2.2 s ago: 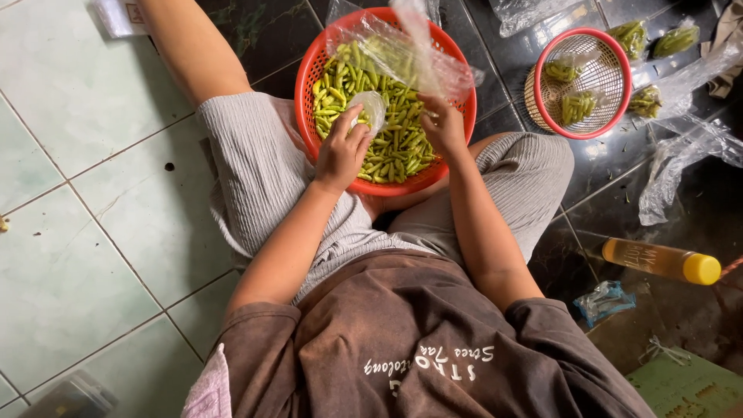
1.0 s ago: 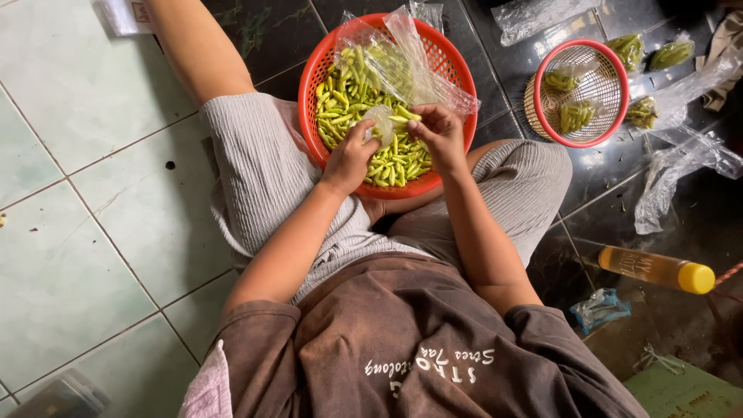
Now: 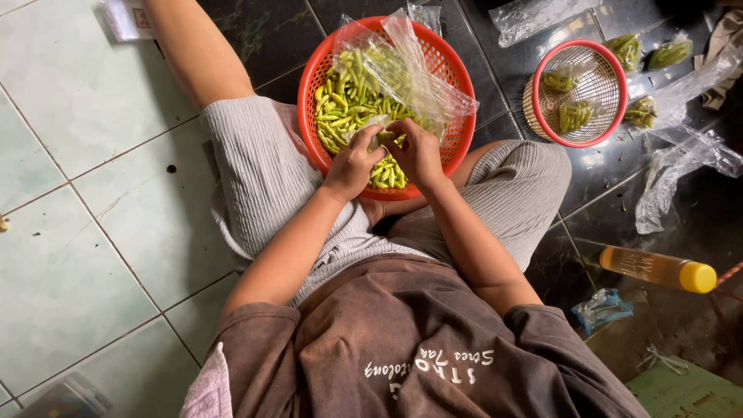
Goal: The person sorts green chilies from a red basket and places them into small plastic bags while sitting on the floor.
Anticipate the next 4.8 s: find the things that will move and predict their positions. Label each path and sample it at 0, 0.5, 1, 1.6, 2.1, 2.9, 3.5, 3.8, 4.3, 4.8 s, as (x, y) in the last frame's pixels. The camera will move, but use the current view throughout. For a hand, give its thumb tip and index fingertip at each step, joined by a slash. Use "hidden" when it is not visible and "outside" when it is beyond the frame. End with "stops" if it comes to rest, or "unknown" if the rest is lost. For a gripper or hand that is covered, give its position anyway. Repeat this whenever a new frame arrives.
small plastic bag of green chilies: (377, 130) (378, 125) (383, 128) (369, 119) (377, 127) (378, 128) (368, 116) (373, 119) (376, 128) (378, 130)
handful of green chilies: hidden hidden hidden hidden (406, 129) (387, 130) hidden hidden hidden hidden
handful of green chilies: hidden hidden hidden hidden hidden hidden hidden hidden (408, 161) (388, 131)
left hand: (380, 151)/(383, 152) (373, 147)/(378, 148) (370, 142)/(375, 137) (367, 137)/(367, 135) (375, 148)/(378, 146) (378, 151)/(383, 148) (370, 138)/(371, 135) (372, 141)/(372, 138) (375, 145)/(374, 141) (380, 149)/(380, 146)
right hand: (384, 141)/(387, 130) (390, 145)/(386, 120) (397, 147)/(405, 125) (397, 180)/(397, 163) (397, 139)/(400, 117) (383, 133)/(393, 124) (390, 183)/(382, 163) (390, 182)/(384, 171) (401, 169)/(400, 161) (388, 136)/(397, 123)

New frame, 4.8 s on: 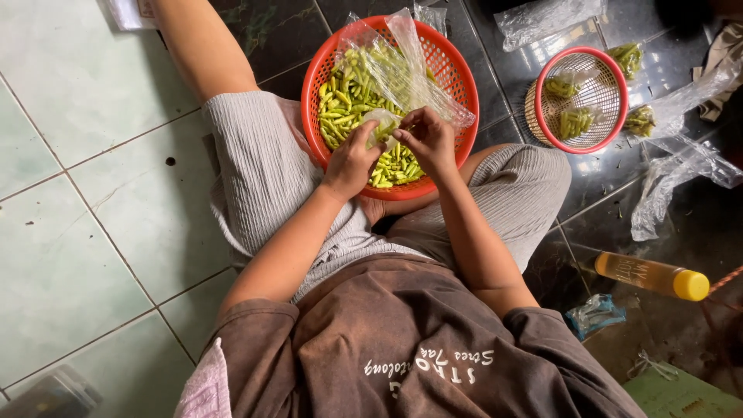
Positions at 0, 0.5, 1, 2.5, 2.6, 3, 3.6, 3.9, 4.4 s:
handful of green chilies: hidden hidden hidden hidden hidden hidden hidden (381, 174) (419, 137)
left hand: (383, 146)/(383, 143) (379, 144)/(381, 141) (367, 135)/(369, 132) (383, 145)/(381, 137) (381, 142)/(380, 133) (364, 136)/(367, 124) (369, 134)/(369, 132) (370, 136)/(370, 133) (374, 139)/(376, 134)
right hand: (392, 132)/(401, 120) (393, 126)/(402, 110) (389, 136)/(399, 127) (385, 137)/(386, 121) (386, 136)/(388, 116) (366, 177)/(361, 160) (381, 184)/(372, 171) (383, 187)/(377, 176) (413, 147)/(408, 129)

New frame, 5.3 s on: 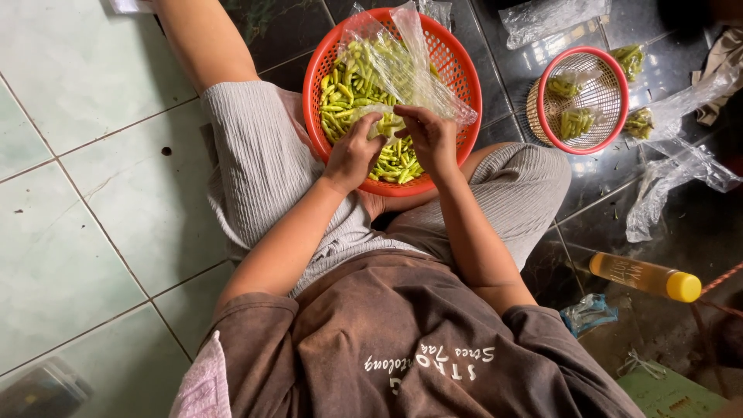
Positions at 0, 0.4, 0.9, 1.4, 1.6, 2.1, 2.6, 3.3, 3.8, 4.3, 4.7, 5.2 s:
handful of green chilies: hidden hidden hidden hidden (390, 175) (412, 123) (393, 120) hidden hidden hidden hidden hidden
handful of green chilies: hidden hidden hidden hidden hidden hidden hidden hidden hidden (393, 178) (412, 129) (393, 121)
right hand: (406, 118)/(396, 106) (407, 120)/(406, 110) (392, 179)/(382, 163) (394, 183)/(393, 174) (395, 180)/(392, 173) (413, 135)/(412, 125) (399, 129)/(401, 117) (404, 160)/(403, 153) (399, 176)/(390, 176) (393, 182)/(394, 179) (411, 137)/(405, 121) (404, 123)/(407, 108)

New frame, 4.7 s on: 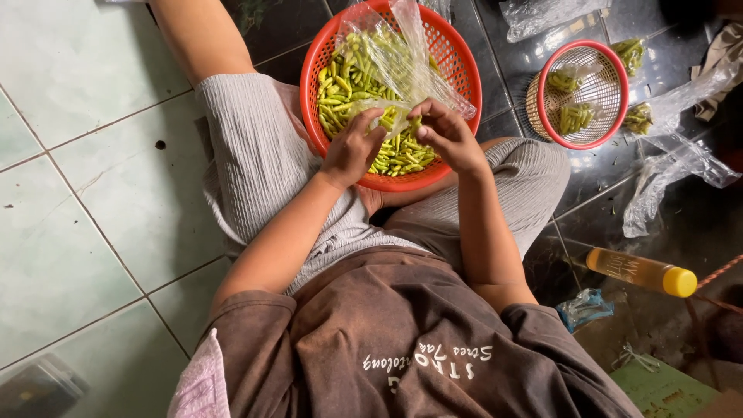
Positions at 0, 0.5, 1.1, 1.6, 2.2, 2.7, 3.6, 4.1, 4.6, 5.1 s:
small plastic bag of green chilies: (389, 117) (388, 115) (388, 115) (387, 115) (388, 115) (390, 117) (387, 121) (408, 113) (415, 114) (396, 143)
handful of green chilies: (414, 124) (396, 115) hidden hidden hidden hidden hidden hidden hidden hidden
handful of green chilies: hidden hidden hidden hidden hidden (416, 137) (397, 118) hidden hidden hidden
left hand: (386, 133)/(382, 131) (384, 132)/(381, 133) (381, 132)/(380, 130) (381, 134)/(380, 131) (381, 135)/(379, 132) (385, 134)/(381, 132) (386, 136)/(385, 136) (393, 101)/(398, 104) (436, 161)/(415, 94) (385, 149)/(385, 148)
right hand: (414, 133)/(407, 116) (407, 117)/(410, 103) (407, 173)/(408, 147) (405, 173)/(406, 161) (398, 174)/(401, 159) (417, 145)/(417, 132) (403, 121)/(399, 109) (424, 101)/(435, 101) (441, 111)/(448, 107) (385, 159)/(390, 116)

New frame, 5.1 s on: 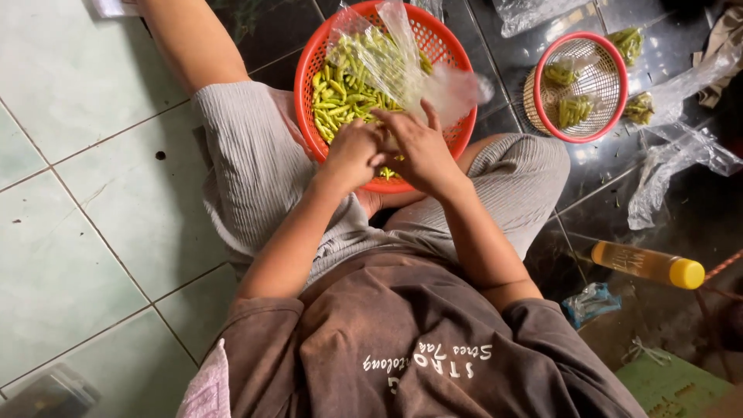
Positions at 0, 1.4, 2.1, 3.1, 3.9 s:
left hand: (378, 151)/(379, 151) (372, 135)/(382, 136) (385, 137)/(386, 142) (372, 133)/(373, 125) (384, 136)/(387, 136)
right hand: (377, 162)/(379, 119) (391, 130)/(390, 129) (396, 125)/(394, 119) (381, 135)/(398, 115) (389, 127)/(384, 119)

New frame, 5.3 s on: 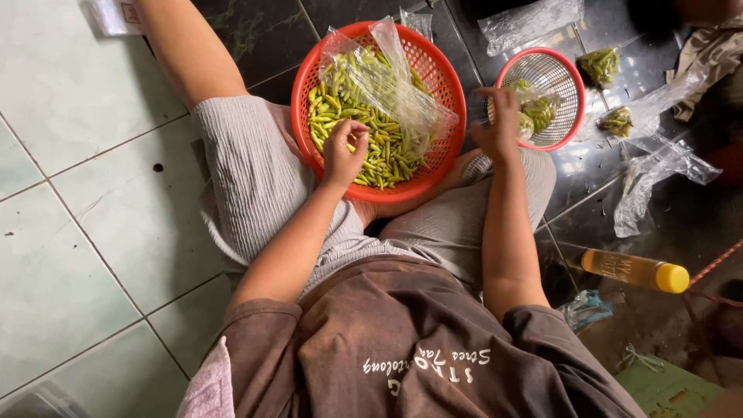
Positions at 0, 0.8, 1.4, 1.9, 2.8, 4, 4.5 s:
clear plastic bag: (388, 87) (347, 79) (369, 97) (366, 114) (381, 132) (383, 144) (353, 115)
clear plastic bag: (398, 67) (398, 67) (398, 67) (398, 67) (398, 67) (398, 67) (404, 85)
left hand: (368, 133)/(369, 130) (373, 141)/(373, 139) (366, 137)/(368, 139) (367, 145)/(364, 139) (377, 149)/(376, 143) (375, 155)/(381, 152) (369, 138)/(364, 142)
right hand: (475, 125)/(480, 95) (386, 142)/(392, 136) (381, 157)/(377, 139) (381, 148)/(388, 139) (391, 144)/(397, 134) (385, 156)/(386, 143) (369, 89)/(372, 75)

